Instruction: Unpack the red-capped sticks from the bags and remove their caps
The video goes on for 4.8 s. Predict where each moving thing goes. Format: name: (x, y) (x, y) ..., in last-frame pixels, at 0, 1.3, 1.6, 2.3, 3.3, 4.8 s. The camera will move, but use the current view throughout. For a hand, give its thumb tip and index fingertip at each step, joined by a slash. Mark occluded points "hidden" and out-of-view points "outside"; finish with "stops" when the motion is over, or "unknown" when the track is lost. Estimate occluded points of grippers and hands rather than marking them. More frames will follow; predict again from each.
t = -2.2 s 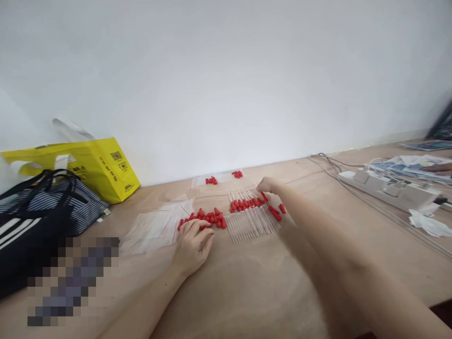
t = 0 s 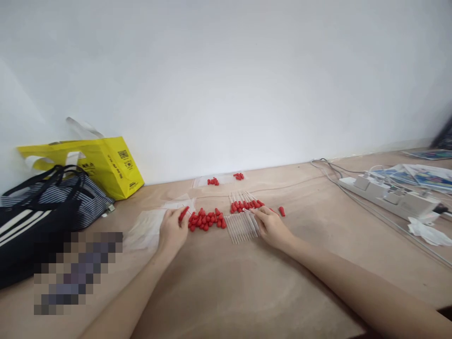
red rubber cap: (261, 204) (261, 204) (256, 209) (234, 230) (236, 231) (198, 216)
clear glass stick: hidden (257, 198) (255, 204) (247, 230) (244, 229) (261, 215)
left hand: (188, 215)/(189, 210) (227, 239)/(228, 233) (224, 231)/(225, 231) (236, 239)/(235, 238) (233, 232)/(234, 234) (195, 220)/(199, 214)
right hand: (257, 217)/(249, 214) (255, 198)/(258, 197) unknown

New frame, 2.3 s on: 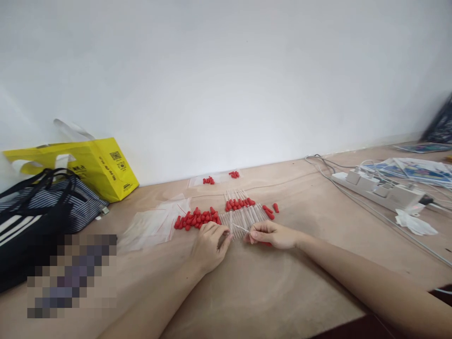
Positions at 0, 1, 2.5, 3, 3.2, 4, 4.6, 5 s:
red rubber cap: (227, 229) (229, 229) (191, 216) (175, 218) hidden hidden hidden hidden
clear glass stick: (241, 228) (238, 227) (256, 212) (255, 217) (256, 218) hidden hidden hidden
red rubber cap: (253, 202) (253, 202) (253, 202) (253, 202) (253, 202) (253, 200) (240, 213) (225, 234)
clear glass stick: hidden hidden hidden hidden hidden (248, 191) (252, 211) (237, 231)
left hand: (230, 237)/(230, 236) (227, 231)/(229, 232) (189, 220)/(193, 214) (177, 220)/(173, 214) (179, 218)/(175, 215) (189, 221)/(190, 221) (225, 238)/(232, 230) (225, 236)/(229, 226)
right hand: (252, 235)/(254, 246) (236, 228)/(233, 228) (260, 212)/(248, 206) (259, 216)/(255, 220) (259, 210)/(254, 211) (244, 190)/(244, 191) (254, 207)/(253, 212) (242, 232)/(236, 230)

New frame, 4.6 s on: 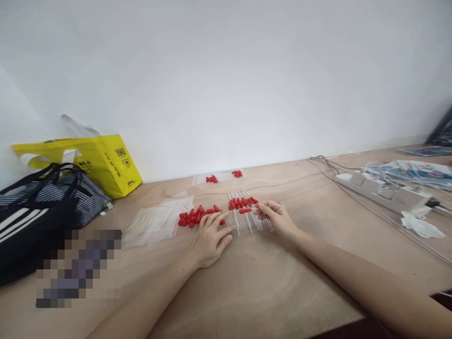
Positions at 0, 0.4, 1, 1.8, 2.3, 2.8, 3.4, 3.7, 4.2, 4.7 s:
red rubber cap: (244, 211) (229, 231) (230, 239) (205, 220) (186, 204) hidden hidden hidden hidden hidden
clear glass stick: (256, 209) (241, 229) (239, 239) (254, 218) hidden hidden hidden hidden hidden hidden
red rubber cap: (255, 202) (255, 202) (255, 202) (255, 202) (255, 202) (255, 202) (255, 202) (254, 200) (246, 206) (225, 225)
clear glass stick: hidden hidden hidden hidden hidden hidden (251, 194) (250, 193) (256, 199) (240, 222)
left hand: (229, 236)/(236, 228) (229, 233)/(232, 223) (230, 239)/(231, 240) (202, 221)/(207, 219) (184, 204)/(183, 202) (197, 213)/(196, 213) (198, 215)/(198, 215) (198, 215)/(199, 216) (213, 222)/(215, 219) (221, 227)/(225, 229)
right hand: (259, 205)/(257, 211) (246, 229)/(240, 227) (244, 238)/(241, 239) (256, 216)/(249, 217) (242, 219)/(240, 221) (255, 244)/(249, 212) (256, 191)/(258, 193) (242, 189)/(245, 188) (253, 198)/(252, 198) (263, 244)/(257, 205)

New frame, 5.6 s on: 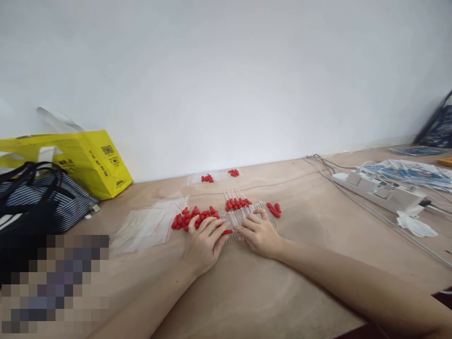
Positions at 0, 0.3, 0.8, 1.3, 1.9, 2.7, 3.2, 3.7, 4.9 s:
red rubber cap: (227, 233) (229, 239) (230, 245) (229, 247) (186, 211) (189, 200) hidden hidden hidden
clear glass stick: (237, 232) (237, 237) (237, 244) (236, 245) (259, 215) (259, 216) hidden hidden hidden
red rubber cap: (228, 206) (228, 206) (228, 206) (228, 206) (228, 206) (228, 206) (228, 206) (220, 202) (226, 244)
clear glass stick: hidden hidden hidden hidden hidden (227, 195) (226, 191) (225, 186) (234, 242)
left hand: (226, 234)/(230, 228) (229, 238)/(231, 236) (226, 242)/(226, 245) (224, 244)/(224, 247) (185, 216)/(187, 205) (198, 201)/(195, 204) unknown
right hand: (239, 231)/(235, 231) (238, 236)/(237, 236) (240, 242)/(240, 242) (245, 239)/(242, 241) (264, 212)/(256, 213) (257, 210)/(256, 208) (256, 213)/(256, 220) (255, 214)/(253, 217) (240, 239)/(239, 241)

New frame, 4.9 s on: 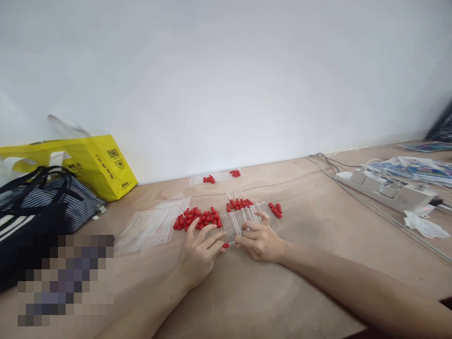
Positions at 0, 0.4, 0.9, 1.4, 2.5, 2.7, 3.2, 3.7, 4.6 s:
red rubber cap: (225, 246) (207, 238) (186, 220) hidden hidden hidden hidden hidden hidden
clear glass stick: (233, 244) (257, 218) (264, 215) (263, 217) hidden hidden hidden hidden hidden
red rubber cap: (229, 207) (229, 207) (229, 207) (229, 207) (218, 227) (215, 232) (224, 238) (224, 243) (187, 214)
clear glass stick: hidden hidden hidden (227, 198) (231, 220) (232, 226) (233, 237) (231, 241) (261, 216)
left hand: (223, 244)/(227, 245) (204, 239)/(210, 235) (191, 223)/(188, 215) (202, 207)/(197, 208) unknown
right hand: (238, 241)/(238, 242) (258, 216)/(251, 213) (266, 212)/(259, 211) (261, 208)/(260, 208) (263, 205)/(260, 200) (245, 226)/(242, 213) (241, 234)/(234, 236) (244, 238)/(238, 241) (263, 214)/(261, 219)

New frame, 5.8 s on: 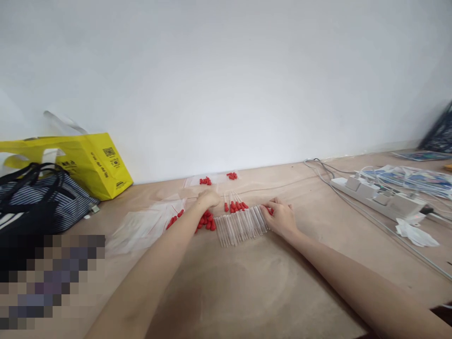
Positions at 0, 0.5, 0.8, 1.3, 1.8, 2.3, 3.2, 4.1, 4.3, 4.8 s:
red rubber cap: (227, 207) (214, 234) (220, 238) (221, 243) (220, 245) (223, 247) (190, 203) hidden hidden hidden
clear glass stick: (225, 198) (231, 231) (229, 238) (228, 243) (227, 244) (229, 245) (264, 216) (267, 216) hidden hidden
red rubber cap: hidden (226, 208) (226, 208) (226, 208) (226, 208) (226, 208) (226, 208) (226, 208) (222, 211) (207, 227)
clear glass stick: hidden (225, 198) (225, 198) (225, 198) (225, 198) (225, 198) (225, 198) hidden hidden (227, 225)
right hand: (264, 206)/(261, 210) (238, 234)/(234, 221) (233, 237)/(230, 236) (235, 240)/(231, 241) (235, 241)/(233, 245) (237, 242)/(235, 244) (265, 211)/(261, 215) (267, 205)/(269, 213) (267, 205)/(269, 213) (247, 224)/(242, 211)

